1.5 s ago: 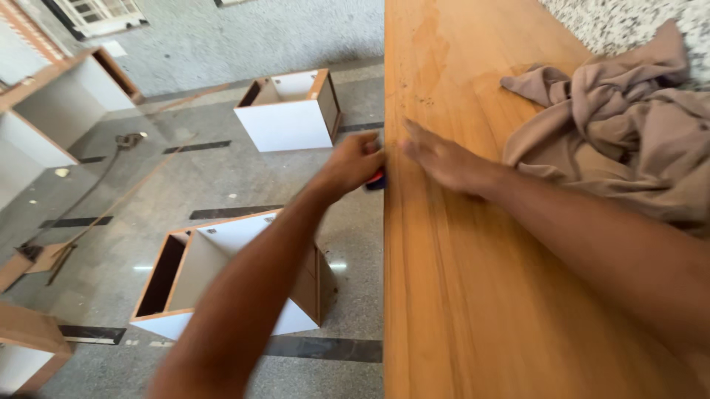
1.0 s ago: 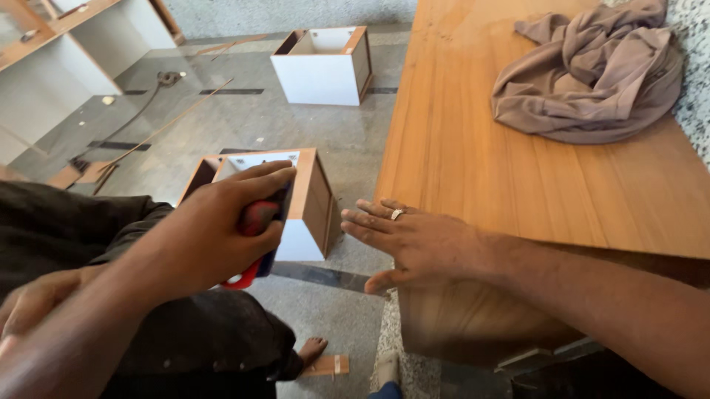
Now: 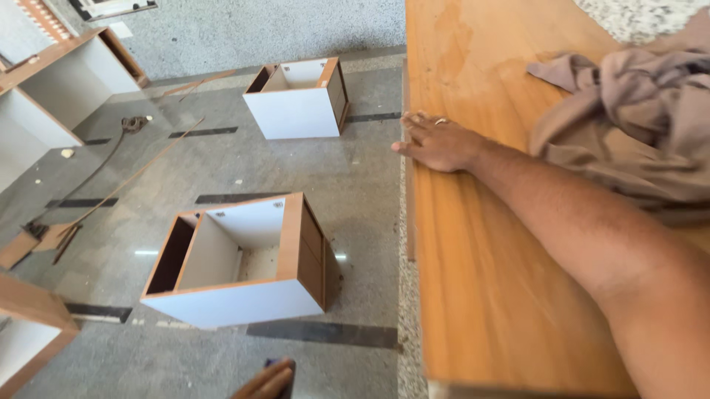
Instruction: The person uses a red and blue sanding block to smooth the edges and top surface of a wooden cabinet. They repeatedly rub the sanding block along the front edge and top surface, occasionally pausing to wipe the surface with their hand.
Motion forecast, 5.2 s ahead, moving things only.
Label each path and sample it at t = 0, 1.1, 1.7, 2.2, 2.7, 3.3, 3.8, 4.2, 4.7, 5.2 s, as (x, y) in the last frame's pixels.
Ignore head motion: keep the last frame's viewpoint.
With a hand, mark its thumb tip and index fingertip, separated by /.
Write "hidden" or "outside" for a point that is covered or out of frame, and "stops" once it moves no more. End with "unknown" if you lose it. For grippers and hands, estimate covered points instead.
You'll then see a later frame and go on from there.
red and blue sanding block (small hand plane): (277, 379) outside outside outside outside (439, 397) outside (435, 333) (359, 382) outside
left hand: (300, 394)/(314, 347) outside/(357, 357) outside/(362, 344) outside/(352, 344) outside/(372, 339) outside/(441, 336) outside/(467, 340) (451, 347)/(453, 295) (372, 373)/(376, 305) outside/(445, 397)
right hand: (395, 148)/(405, 115) (410, 221)/(410, 179) (402, 371)/(424, 289) outside/(436, 340) outside/(472, 319) outside/(440, 311) outside/(441, 316) (432, 353)/(440, 266) outside outside/(400, 334)

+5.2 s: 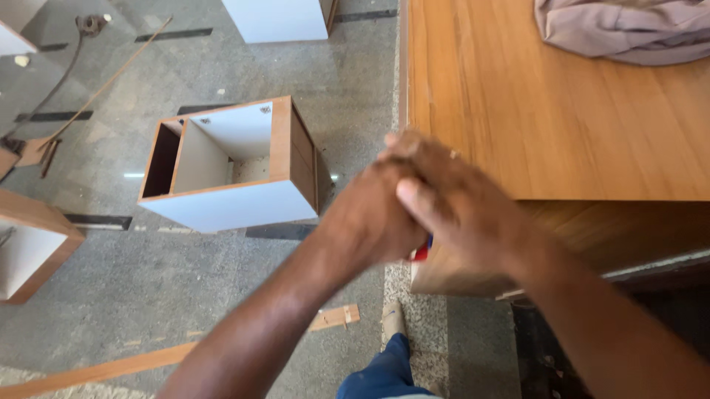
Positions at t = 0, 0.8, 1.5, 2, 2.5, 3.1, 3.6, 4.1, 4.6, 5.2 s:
red and blue sanding block (small hand plane): (422, 238) (433, 124) (419, 152) (415, 35) outside (415, 127) (420, 32) (416, 16) (427, 59) (438, 3)
left hand: (417, 221)/(421, 217) (433, 98)/(435, 99) (427, 120)/(427, 117) outside outside (426, 127)/(415, 125) (419, 20)/(412, 19) (414, 16)/outside (423, 49)/(423, 34) (442, 4)/outside
right hand: (407, 195)/(384, 164) (419, 68)/(404, 60) (402, 86)/(383, 84) outside (392, 21)/outside (410, 151)/(410, 78) outside outside (428, 13)/outside outside

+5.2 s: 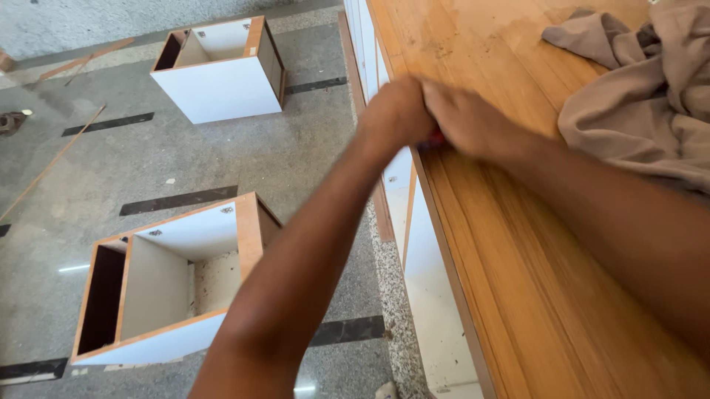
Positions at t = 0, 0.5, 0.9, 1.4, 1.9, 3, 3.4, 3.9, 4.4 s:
red and blue sanding block (small hand plane): (433, 133) (435, 145) (437, 111) (423, 64) (460, 164) (363, 251) (384, 226) (395, 238) (484, 282)
left hand: (437, 133)/(430, 107) (435, 141)/(420, 114) (437, 123)/(423, 99) (422, 57)/(412, 50) (453, 139)/(440, 105) (355, 241)/(360, 229) (379, 213)/(379, 184) (398, 229)/(397, 189) (492, 254)/(482, 206)
right hand: (424, 80)/(416, 88) (426, 93)/(408, 90) (430, 60)/(422, 81) (417, 22)/(409, 53) (457, 110)/(441, 102) (398, 103)/(417, 64) (419, 175)/(431, 127) (438, 234)/(432, 180) (470, 226)/(467, 182)

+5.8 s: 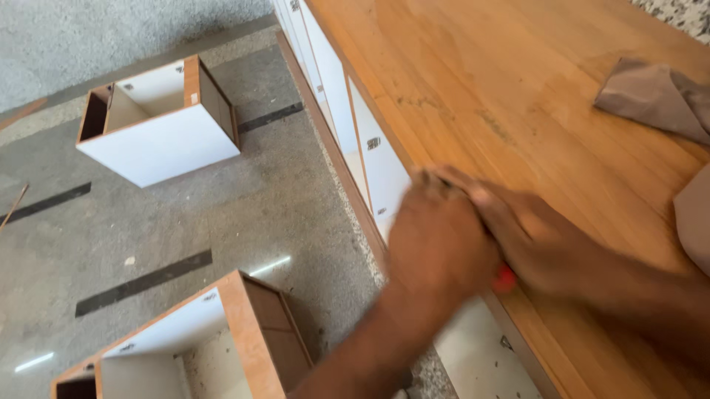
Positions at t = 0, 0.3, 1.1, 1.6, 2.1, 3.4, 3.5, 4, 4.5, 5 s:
red and blue sanding block (small hand plane): (499, 266) (413, 121) (332, 171) (378, 266) outside outside outside outside outside outside
left hand: (484, 217)/(457, 186) (413, 104)/(398, 105) (319, 157)/(331, 156) (367, 256)/(376, 230) outside/(428, 379) outside outside outside outside outside
right hand: (477, 182)/(435, 167) (398, 69)/(387, 100) (378, 146)/(387, 94) (431, 275)/(447, 195) outside/(517, 309) outside outside outside outside unknown

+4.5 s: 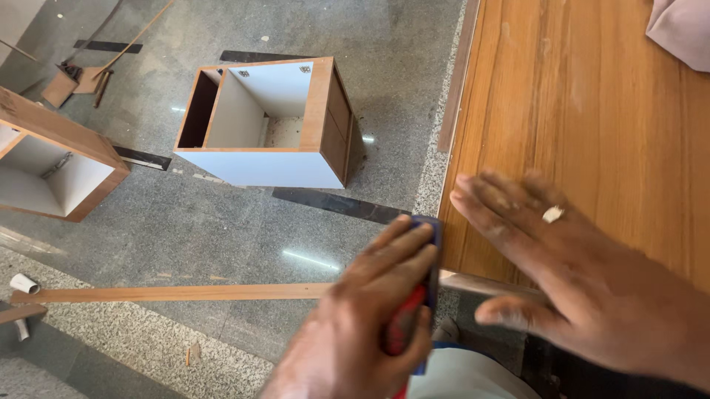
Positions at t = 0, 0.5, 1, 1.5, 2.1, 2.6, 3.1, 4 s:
red and blue sanding block (small hand plane): (415, 305) (438, 299) (448, 317) (460, 189) (475, 190) (452, 232) (353, 65) (352, 268)
left hand: (422, 312)/(430, 242) (434, 291)/(445, 239) (438, 276)/(448, 248) (464, 170)/(472, 147) (473, 167)/(479, 136) (447, 193)/(462, 161) (348, 37)/(361, 41) (342, 256)/(364, 237)
right hand: (490, 325)/(462, 203) (416, 356)/(443, 213) (418, 337)/(438, 217) (464, 169)/(474, 87) (469, 163)/(477, 100) (456, 204)/(477, 126) (456, 3)/outside (438, 313)/(429, 239)

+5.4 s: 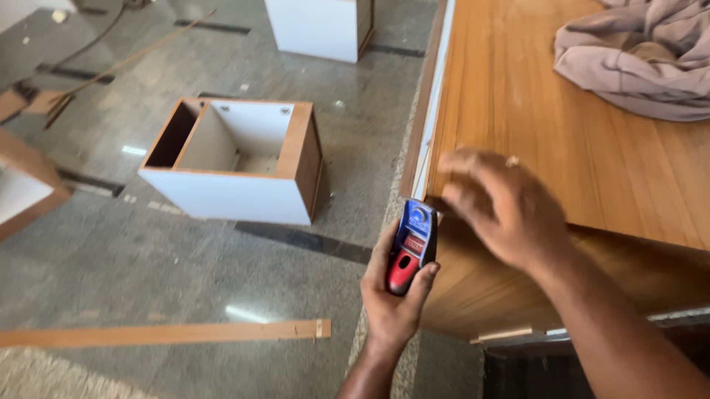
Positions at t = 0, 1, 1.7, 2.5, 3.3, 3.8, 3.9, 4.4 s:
red and blue sanding block (small hand plane): (412, 246) (429, 228) (433, 226) (320, 226) (419, 295) (451, 207) (454, 198) (449, 178)
left hand: (435, 267)/(396, 222) (447, 240)/(413, 198) (451, 239)/(417, 198) (345, 237)/(305, 208) (389, 329)/(397, 309) (465, 250)/(420, 171) (463, 237)/(426, 160) (465, 194)/(430, 132)
right hand: (444, 192)/(445, 165) (437, 206)/(432, 181) (436, 201)/(430, 180) (439, 200)/(443, 168) (440, 293)/(416, 256) (427, 253)/(447, 180) (416, 215)/(451, 169) (419, 187)/(449, 145)

